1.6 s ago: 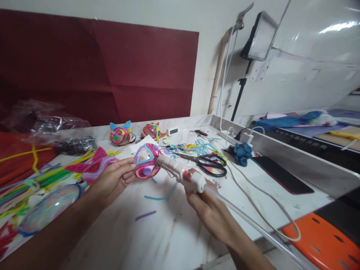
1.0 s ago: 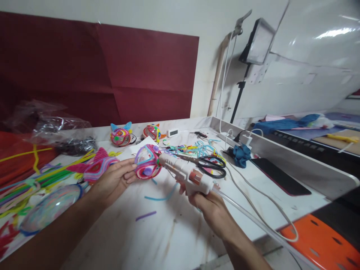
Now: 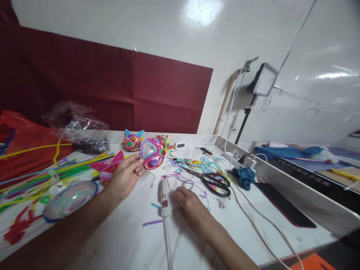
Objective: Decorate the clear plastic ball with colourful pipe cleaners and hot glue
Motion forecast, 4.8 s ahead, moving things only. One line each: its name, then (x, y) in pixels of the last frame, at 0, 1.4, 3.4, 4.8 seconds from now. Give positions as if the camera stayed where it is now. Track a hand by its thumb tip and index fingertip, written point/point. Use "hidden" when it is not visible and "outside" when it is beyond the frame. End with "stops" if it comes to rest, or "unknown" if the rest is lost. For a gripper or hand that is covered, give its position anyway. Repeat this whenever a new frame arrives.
clear plastic ball decorated with pink, purple and blue pipe cleaners: (152, 153) (158, 155) (156, 164) (156, 166)
left hand: (147, 161)/(143, 159) (156, 167)/(151, 161) (154, 173)/(154, 172) unknown
right hand: (184, 207)/(171, 200) (164, 174)/(161, 160) (160, 188)/(159, 170) (160, 188)/(158, 171)

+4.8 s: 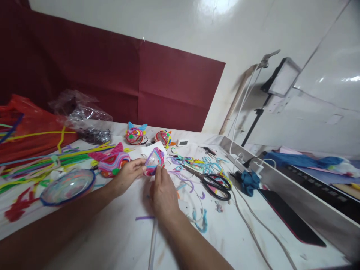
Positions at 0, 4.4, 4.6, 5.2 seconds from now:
clear plastic ball decorated with pink, purple and blue pipe cleaners: (154, 161) (154, 172) stops
right hand: (156, 184)/(156, 166) (152, 196)/(151, 174) (152, 197)/(153, 176) (150, 196)/(151, 178)

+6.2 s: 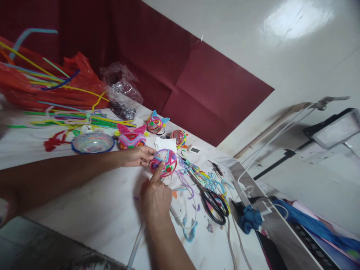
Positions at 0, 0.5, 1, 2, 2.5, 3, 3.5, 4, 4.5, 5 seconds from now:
clear plastic ball decorated with pink, purple and blue pipe cleaners: (164, 163) (164, 162) (164, 162) (164, 159) (164, 158) (164, 156) (157, 160) (156, 168) stops
right hand: (152, 183)/(159, 167) (152, 184)/(158, 168) (152, 185)/(158, 167) (159, 183)/(163, 165) (165, 174)/(164, 162) (166, 170)/(164, 161) (167, 168)/(159, 163) (164, 177)/(159, 171) (164, 176)/(159, 171) (159, 175)/(157, 170)

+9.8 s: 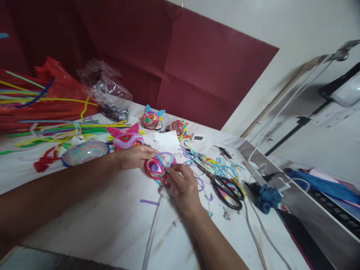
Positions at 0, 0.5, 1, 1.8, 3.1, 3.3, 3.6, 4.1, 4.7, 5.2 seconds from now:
right hand: (170, 174)/(164, 169) (170, 174)/(164, 169) (170, 174)/(163, 168) (170, 175)/(163, 170) (175, 165)/(176, 153) (163, 163)/(167, 146) (162, 163)/(166, 150) (163, 166)/(167, 152) (173, 169)/(175, 156) (171, 173)/(175, 158)

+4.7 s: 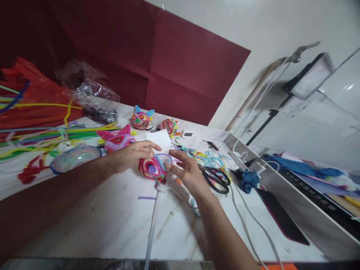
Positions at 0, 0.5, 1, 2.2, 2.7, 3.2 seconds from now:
right hand: (166, 165)/(168, 153) (165, 169)/(168, 155) (165, 168)/(167, 155) (159, 167)/(159, 159) stops

